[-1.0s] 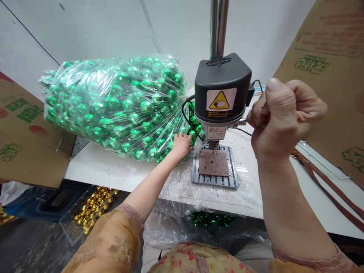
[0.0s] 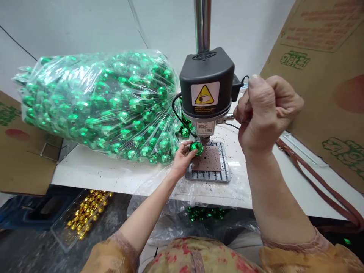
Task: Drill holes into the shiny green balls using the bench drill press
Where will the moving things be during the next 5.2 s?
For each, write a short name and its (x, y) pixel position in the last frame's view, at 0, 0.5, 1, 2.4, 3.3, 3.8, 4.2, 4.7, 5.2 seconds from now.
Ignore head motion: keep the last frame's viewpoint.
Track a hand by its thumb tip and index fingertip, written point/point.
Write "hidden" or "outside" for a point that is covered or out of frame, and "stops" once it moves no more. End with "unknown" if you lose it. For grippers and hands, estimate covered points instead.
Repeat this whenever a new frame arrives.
shiny green ball: (197, 149) (204, 150) (205, 154) (206, 155) (206, 155) (206, 154) (202, 180) hidden hidden
left hand: (198, 148)/(193, 142) (207, 155)/(200, 146) (211, 159)/(203, 149) (210, 161)/(204, 148) (210, 161)/(204, 148) (210, 161)/(204, 148) (206, 189)/(203, 175) (196, 193)/(205, 186) unknown
right hand: (253, 75)/(253, 112) (256, 72)/(255, 111) (253, 73)/(255, 113) (248, 115)/(256, 140) (238, 133)/(254, 152) (245, 117)/(252, 142) (250, 81)/(258, 113) (248, 81)/(256, 114) (248, 83)/(255, 116)

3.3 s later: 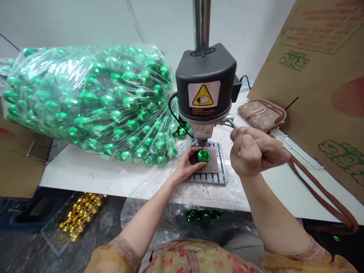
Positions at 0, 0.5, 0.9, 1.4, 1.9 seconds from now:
shiny green ball: (203, 156) (203, 156) (199, 183) hidden hidden
drill press feed lever: (233, 125) (233, 123) (234, 120) stops
left hand: (207, 163)/(201, 149) (208, 163)/(201, 150) (203, 193)/(200, 178) (193, 197)/(202, 189) unknown
right hand: (238, 137)/(255, 157) (247, 121)/(253, 148) (254, 81)/(261, 117) (252, 81)/(259, 118) (252, 84)/(257, 120)

